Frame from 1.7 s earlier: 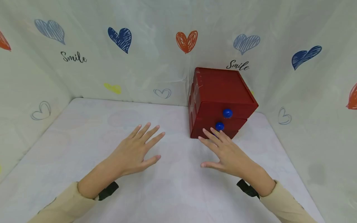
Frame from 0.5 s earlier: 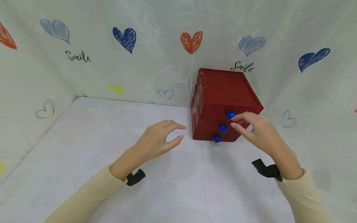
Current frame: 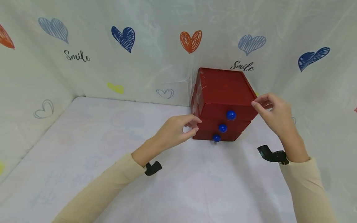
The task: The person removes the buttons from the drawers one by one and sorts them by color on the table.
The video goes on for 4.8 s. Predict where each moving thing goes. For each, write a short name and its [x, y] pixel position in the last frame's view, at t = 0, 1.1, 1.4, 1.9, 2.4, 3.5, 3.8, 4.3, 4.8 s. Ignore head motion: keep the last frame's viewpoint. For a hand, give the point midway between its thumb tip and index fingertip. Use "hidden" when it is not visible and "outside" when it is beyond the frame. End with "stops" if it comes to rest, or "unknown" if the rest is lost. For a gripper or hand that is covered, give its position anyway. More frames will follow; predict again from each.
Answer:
red drawer with blue knob: [230, 113] [230, 113] [230, 113] [231, 113] [232, 116] [235, 123] [236, 124] [237, 125] [238, 128]
left hand: [197, 127] [228, 117] [234, 116] [234, 117] [235, 123] [238, 136] [239, 139] [240, 143] [241, 149]

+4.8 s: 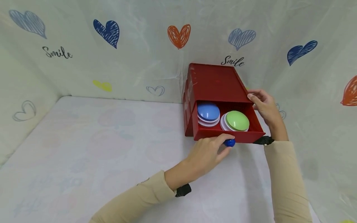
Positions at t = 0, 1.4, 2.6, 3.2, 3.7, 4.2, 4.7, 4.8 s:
red drawer with blue knob: [229, 125] [230, 131] stops
blue button with white base: [209, 114] [209, 114] [209, 114] [209, 114] [214, 129] stops
left hand: [233, 146] [237, 163] [234, 149] [218, 129] [216, 129] [216, 130] stops

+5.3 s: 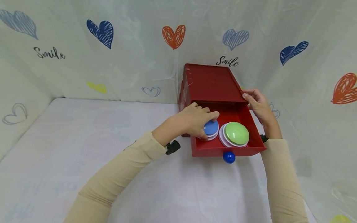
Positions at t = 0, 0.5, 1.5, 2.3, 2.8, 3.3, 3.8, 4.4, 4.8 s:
blue button with white base: [209, 129] [212, 127] [211, 121] [182, 119] [168, 127] [161, 137] [161, 140] stops
left hand: [211, 131] [213, 130] [218, 123] [188, 120] [171, 129] [164, 138] [164, 141] [161, 142] [161, 142]

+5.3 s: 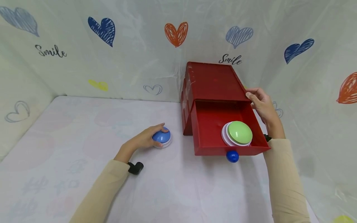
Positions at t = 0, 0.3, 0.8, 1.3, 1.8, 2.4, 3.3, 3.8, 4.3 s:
left hand: [163, 140] [163, 138] [163, 137] [162, 134] [173, 117] [198, 109] [235, 117] [234, 124] [234, 129]

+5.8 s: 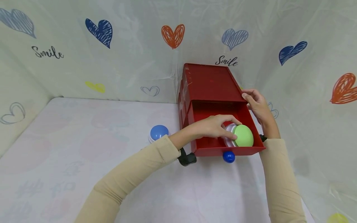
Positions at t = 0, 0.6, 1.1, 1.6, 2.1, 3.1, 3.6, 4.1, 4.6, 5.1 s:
green button with white base: [240, 136] [240, 135] [240, 135] [244, 134] [242, 135] [240, 127] [211, 108] [170, 107] [143, 113] [130, 120]
left hand: [238, 132] [239, 133] [239, 133] [239, 129] [243, 132] [237, 121] [203, 102] [158, 104] [132, 112] [120, 119]

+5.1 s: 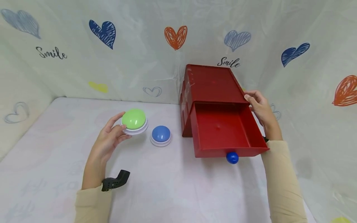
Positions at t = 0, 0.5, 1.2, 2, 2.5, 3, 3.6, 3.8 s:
green button with white base: [134, 121] [130, 131] [133, 136] stops
left hand: [123, 120] [119, 128] [122, 134] [121, 133] [118, 137] [117, 133] [142, 129] [157, 136]

